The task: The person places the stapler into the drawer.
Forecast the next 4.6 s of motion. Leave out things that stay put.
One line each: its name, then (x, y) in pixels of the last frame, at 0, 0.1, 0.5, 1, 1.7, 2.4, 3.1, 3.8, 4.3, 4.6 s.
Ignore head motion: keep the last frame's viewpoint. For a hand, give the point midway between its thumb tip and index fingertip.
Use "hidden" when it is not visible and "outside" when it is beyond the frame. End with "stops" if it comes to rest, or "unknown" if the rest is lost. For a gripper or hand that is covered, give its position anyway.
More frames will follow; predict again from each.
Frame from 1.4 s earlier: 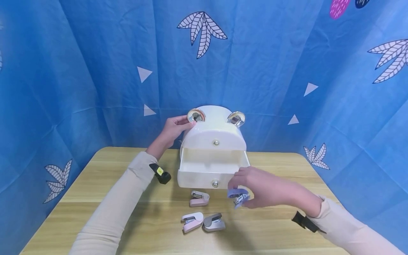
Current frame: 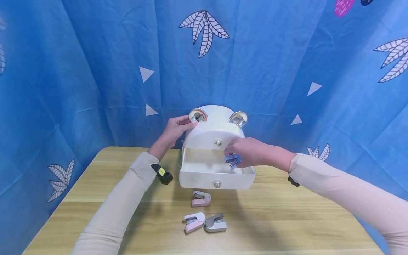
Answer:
blue mini stapler: (233, 161) (233, 161) (230, 165) (222, 167) stops
right hand: (229, 165) (229, 165) (228, 167) (229, 164) (224, 164) (216, 199) (213, 221) (215, 224) stops

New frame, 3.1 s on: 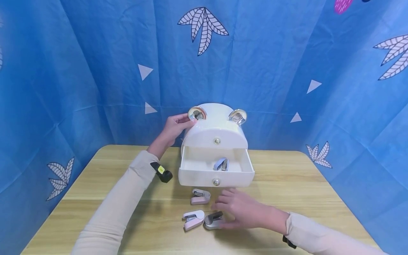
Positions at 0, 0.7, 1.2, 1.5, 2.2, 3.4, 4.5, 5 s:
gray and white mini stapler: (214, 221) (214, 221) (215, 221) (214, 222) (215, 215) (213, 155) (201, 158) (200, 164)
right hand: (212, 220) (214, 222) (214, 223) (214, 223) (215, 214) (215, 155) (202, 154) (199, 162)

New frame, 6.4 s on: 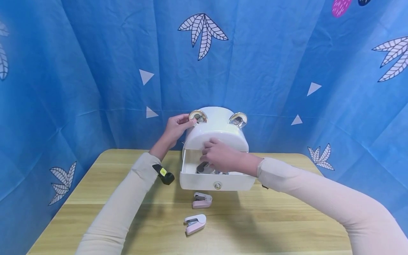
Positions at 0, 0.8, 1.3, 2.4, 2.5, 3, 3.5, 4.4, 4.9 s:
white rectangular drawer with knob: (217, 178) (217, 178) (217, 178) (217, 175) (217, 173) (216, 165) (215, 161) stops
right hand: (203, 164) (217, 180) (220, 188) (213, 187) (213, 184) (212, 174) (211, 168) (211, 163) (212, 163)

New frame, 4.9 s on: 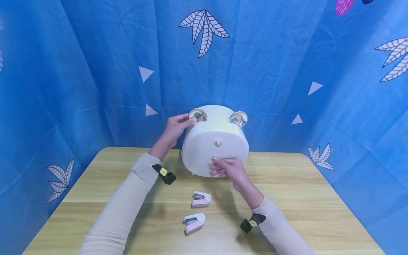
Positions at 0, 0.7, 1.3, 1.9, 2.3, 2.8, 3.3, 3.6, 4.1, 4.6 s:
white curved drawer with knob: (212, 173) (212, 173) (212, 173) (212, 171) (213, 171) (214, 178) (215, 184) stops
right hand: (211, 162) (215, 173) (209, 174) (208, 174) (209, 175) (210, 186) (211, 198) (211, 201) (211, 205) (205, 211)

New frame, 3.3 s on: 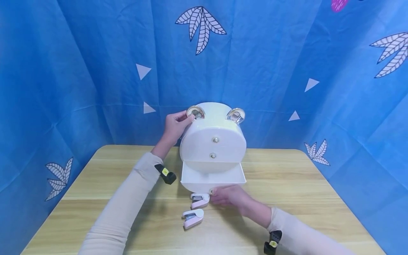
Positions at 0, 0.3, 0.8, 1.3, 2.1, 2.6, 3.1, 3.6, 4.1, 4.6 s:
pink and white mini stapler: (193, 218) (193, 218) (193, 218) (193, 218) (192, 221) (192, 222) (192, 224) (192, 222) (202, 189) (221, 168)
right hand: (209, 194) (210, 197) (209, 201) (203, 207) (189, 219) (189, 220) (190, 222) (189, 220) (199, 189) (218, 169)

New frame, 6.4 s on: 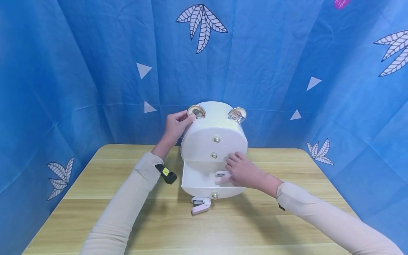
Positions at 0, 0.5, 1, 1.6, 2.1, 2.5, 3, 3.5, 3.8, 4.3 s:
pink and white mini stapler: (222, 177) (210, 178) stops
pink and white mini stapler: (201, 206) (201, 206) (201, 206) (201, 206) (198, 205) (196, 209) (196, 212) (195, 215) (194, 216) (191, 216)
right hand: (227, 174) (226, 173) (215, 174) (199, 205) (198, 209) (199, 210) (193, 213) (193, 215) (192, 216) (189, 216)

